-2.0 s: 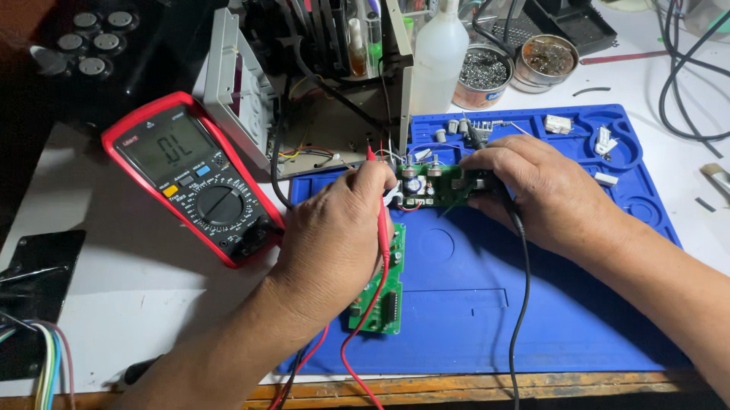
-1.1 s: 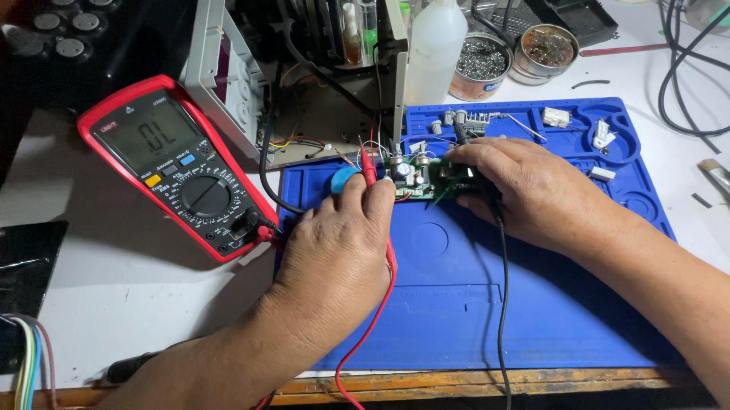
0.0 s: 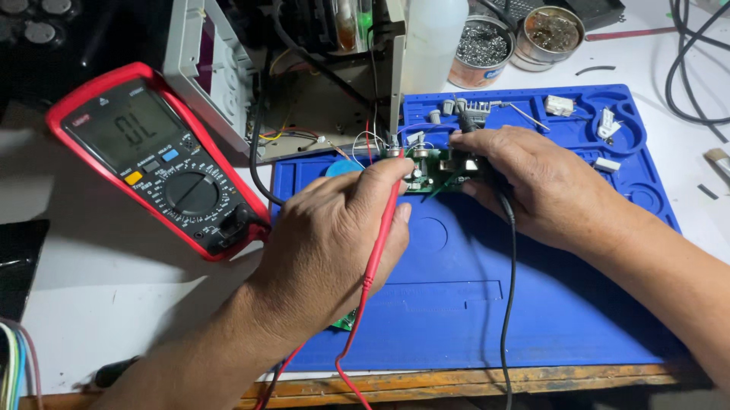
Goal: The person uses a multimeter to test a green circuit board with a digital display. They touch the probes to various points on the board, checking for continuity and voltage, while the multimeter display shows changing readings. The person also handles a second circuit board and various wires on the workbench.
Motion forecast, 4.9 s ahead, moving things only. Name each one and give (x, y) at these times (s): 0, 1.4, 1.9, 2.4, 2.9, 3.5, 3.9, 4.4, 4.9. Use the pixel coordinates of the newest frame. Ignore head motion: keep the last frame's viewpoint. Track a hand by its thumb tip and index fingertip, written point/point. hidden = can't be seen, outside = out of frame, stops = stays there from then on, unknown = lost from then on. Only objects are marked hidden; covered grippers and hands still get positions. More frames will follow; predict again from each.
red multimeter probe: (386, 222) (422, 220) (422, 222) (419, 220) (413, 213) (416, 209) (418, 213) (417, 209) (390, 204)
black multimeter probe: (486, 165) (506, 138) (502, 144) (499, 146) (492, 141) (502, 142) (499, 163) (501, 199) (494, 196)
left hand: (402, 212)/(407, 168) (414, 235)/(424, 228) (417, 237)/(427, 225) (410, 236)/(419, 236) (416, 234)/(416, 234) (416, 234)/(420, 218) (404, 243)/(414, 242) (413, 243)/(424, 219) (422, 219)/(393, 205)
right hand: (467, 188)/(455, 144) (483, 133)/(463, 153) (472, 141)/(459, 163) (461, 147)/(458, 169) (465, 138)/(456, 162) (469, 135)/(458, 158) (477, 161)/(461, 170) (481, 215)/(463, 195) (468, 207)/(451, 189)

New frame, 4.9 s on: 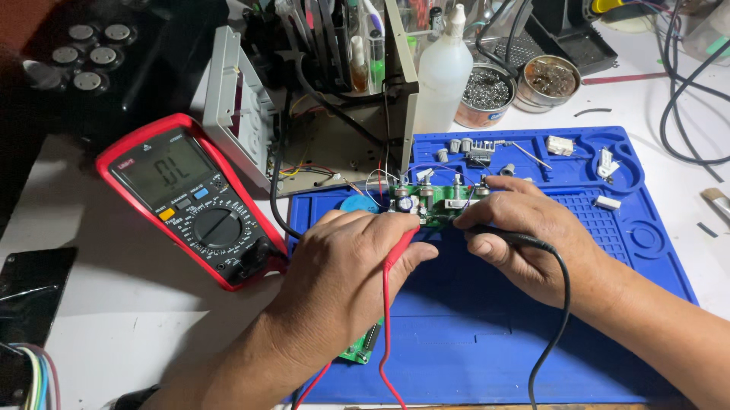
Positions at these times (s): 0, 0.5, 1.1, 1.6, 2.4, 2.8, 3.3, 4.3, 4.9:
red multimeter probe: (403, 243) (397, 232) (401, 232) (400, 233) (407, 224) stops
left hand: (433, 257)/(406, 244) (430, 242)/(407, 234) (431, 245)/(411, 231) (430, 240)/(410, 233) (432, 238)/(397, 237) (430, 236)/(394, 238) (432, 236)/(393, 240) stops

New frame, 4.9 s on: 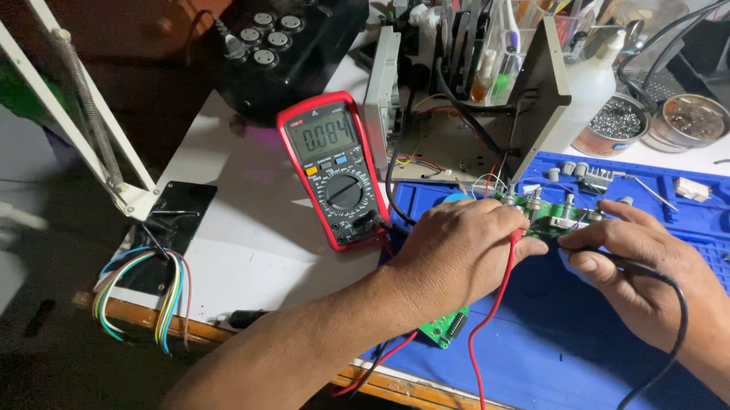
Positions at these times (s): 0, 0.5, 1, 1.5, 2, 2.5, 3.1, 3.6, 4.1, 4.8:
red multimeter probe: (517, 235) (517, 237) (511, 237) (511, 236) (510, 237) (511, 237) (511, 239) (513, 240) (518, 265) (521, 273)
black multimeter probe: (611, 260) (610, 261) (615, 264) (616, 264) (616, 265) (630, 263) (654, 274) (665, 271) (649, 268) (648, 266)
left hand: (545, 253)/(505, 242) (545, 253)/(512, 247) (540, 252)/(515, 246) (539, 250)/(511, 248) (538, 253)/(516, 247) (539, 253)/(516, 245) (540, 254)/(525, 239) (544, 255)/(533, 237) (535, 269)/(541, 251) (539, 278)/(548, 254)
right hand: (578, 259)/(569, 253) (579, 266)/(566, 250) (578, 266)/(564, 250) (580, 266)/(564, 251) (581, 267)/(565, 252) (605, 266)/(579, 253) (611, 264)/(604, 264) (615, 261)/(616, 255) (601, 257)/(602, 258) (599, 251)/(606, 257)

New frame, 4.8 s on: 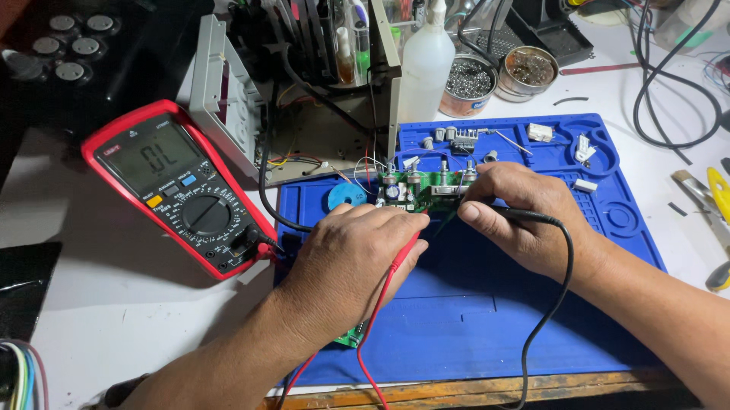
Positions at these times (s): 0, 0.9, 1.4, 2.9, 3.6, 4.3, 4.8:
left hand: (423, 249)/(425, 224) (426, 256)/(425, 230) (428, 251)/(411, 244) (420, 254)/(420, 227) (420, 254)/(419, 229) (422, 253)/(419, 234) (423, 249)/(406, 245)

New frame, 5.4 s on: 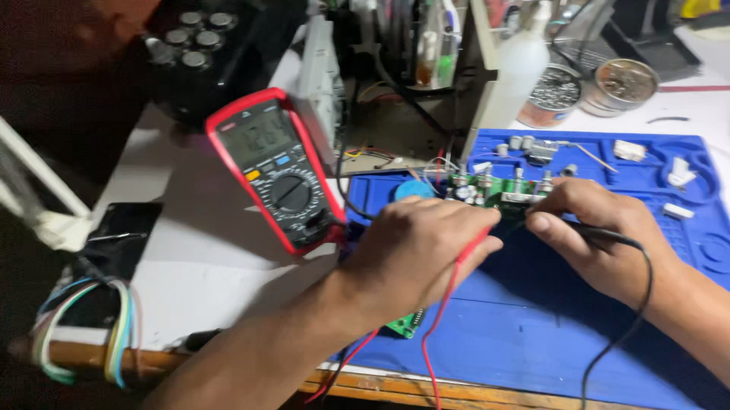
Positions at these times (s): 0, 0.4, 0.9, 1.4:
red multimeter probe: (473, 243) (451, 212) stops
black multimeter probe: (578, 229) (576, 229) (560, 246) (523, 252)
green display circuit board with chip: (406, 322) (411, 301) (413, 297) (408, 305)
left hand: (499, 246)/(488, 231) (474, 221)/(461, 212) (474, 215)/(442, 216) (470, 217)/(448, 211)
right hand: (535, 223)/(541, 221) (537, 226)/(535, 220) (528, 252)/(526, 239) (488, 259)/(490, 237)

